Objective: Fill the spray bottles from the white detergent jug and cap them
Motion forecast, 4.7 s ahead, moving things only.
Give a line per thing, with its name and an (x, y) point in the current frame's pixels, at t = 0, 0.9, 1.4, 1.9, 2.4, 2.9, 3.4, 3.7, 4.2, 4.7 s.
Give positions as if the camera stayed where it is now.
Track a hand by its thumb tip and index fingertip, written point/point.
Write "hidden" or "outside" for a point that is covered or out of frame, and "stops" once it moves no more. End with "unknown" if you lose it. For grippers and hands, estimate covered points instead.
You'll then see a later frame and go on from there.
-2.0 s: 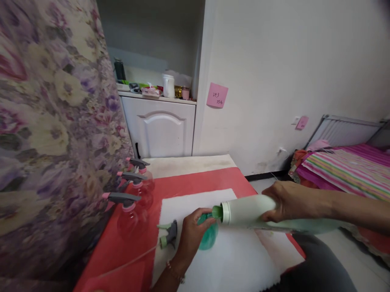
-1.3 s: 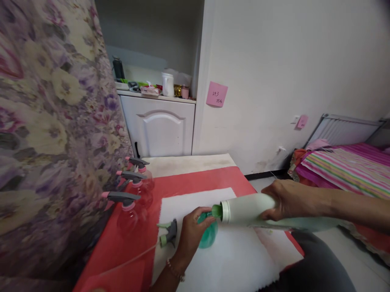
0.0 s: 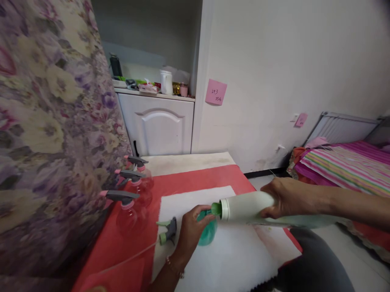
white detergent jug: (278, 212) (278, 212) (278, 212) (277, 212) (279, 222) (267, 207) (218, 175) (210, 181) stops
left hand: (212, 215)/(212, 210) (213, 215)/(213, 210) (213, 216)/(212, 210) (213, 215)/(213, 210) (213, 216)/(213, 210) (209, 217)/(210, 207) (207, 227)/(204, 205) (207, 234)/(205, 206) (195, 211)/(196, 203) (168, 226)/(169, 231)
right hand: (267, 214)/(270, 208) (266, 214)/(271, 209) (267, 213)/(272, 209) (266, 214)/(272, 210) (265, 221)/(270, 216) (265, 188)/(275, 196) (222, 175)/(226, 178) (212, 182)/(215, 184) (221, 229)/(225, 210) (202, 249)/(207, 211)

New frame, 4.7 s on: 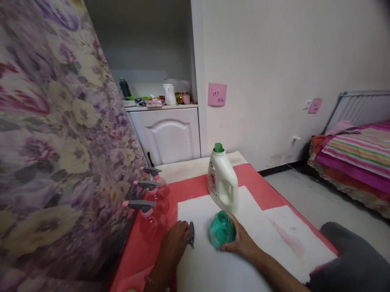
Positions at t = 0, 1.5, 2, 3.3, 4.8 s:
green translucent spray bottle: (222, 231) (257, 245) (254, 245) (257, 248) (273, 264)
grey and green trigger spray head: (190, 234) (229, 192) (274, 189) (260, 219) (259, 222)
left hand: (186, 229)/(189, 235) (228, 207)/(219, 197) (269, 201)/(253, 191) (262, 232)/(253, 221) (260, 241)/(252, 221)
right hand: (222, 252)/(222, 213) (254, 272)/(250, 223) (252, 271)/(249, 223) (254, 270)/(250, 225) (263, 238)/(256, 228)

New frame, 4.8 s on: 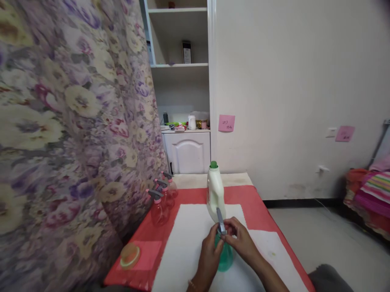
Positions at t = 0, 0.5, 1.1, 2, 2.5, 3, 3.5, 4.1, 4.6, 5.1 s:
green translucent spray bottle: (224, 254) (224, 255) (224, 256) (222, 252) (223, 251) (224, 248) (226, 246) (227, 245) (223, 251) (225, 247)
left hand: (223, 239)/(223, 224) (223, 243)/(221, 225) (222, 241)/(220, 224) (221, 231)/(224, 224) (224, 233)/(224, 227) (223, 232)/(224, 226) stops
right hand: (225, 237)/(221, 227) (225, 237)/(221, 234) (222, 237)/(226, 234) (220, 245)/(220, 228) (221, 247)/(221, 230) (221, 248)/(222, 230) (222, 247)/(224, 227) (227, 234)/(224, 227) (222, 272)/(228, 234) (223, 267)/(224, 229)

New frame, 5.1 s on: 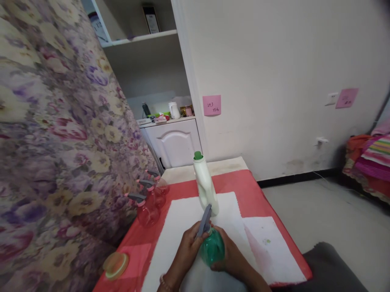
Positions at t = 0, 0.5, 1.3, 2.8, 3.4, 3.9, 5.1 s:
green translucent spray bottle: (213, 247) (212, 251) (210, 256) stops
left hand: (209, 233)/(212, 222) (208, 234)/(211, 220) (207, 239)/(209, 223) (208, 225)/(204, 203) stops
right hand: (211, 270)/(212, 227) (216, 237)/(212, 228) (211, 239)/(207, 228) (208, 238)/(206, 234) (209, 238)/(211, 234) (207, 238)/(207, 231) (208, 238)/(208, 230)

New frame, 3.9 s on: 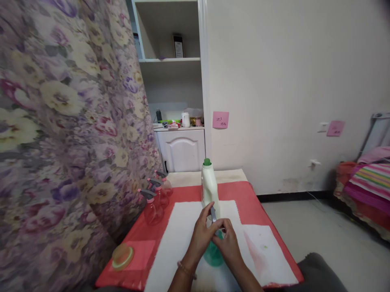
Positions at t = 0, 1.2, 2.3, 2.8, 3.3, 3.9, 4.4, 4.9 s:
left hand: (218, 220)/(214, 203) (219, 220)/(214, 203) (220, 221)/(215, 203) (220, 220)/(214, 202) (219, 220)/(215, 202) (219, 221)/(214, 203) (219, 220)/(212, 201) (204, 237)/(207, 233)
right hand: (214, 233)/(215, 226) (215, 233)/(215, 226) (216, 234)/(215, 225) (222, 234)/(219, 224) (218, 233)/(216, 224) (216, 234)/(215, 224) (216, 236)/(216, 225) (216, 257)/(223, 233)

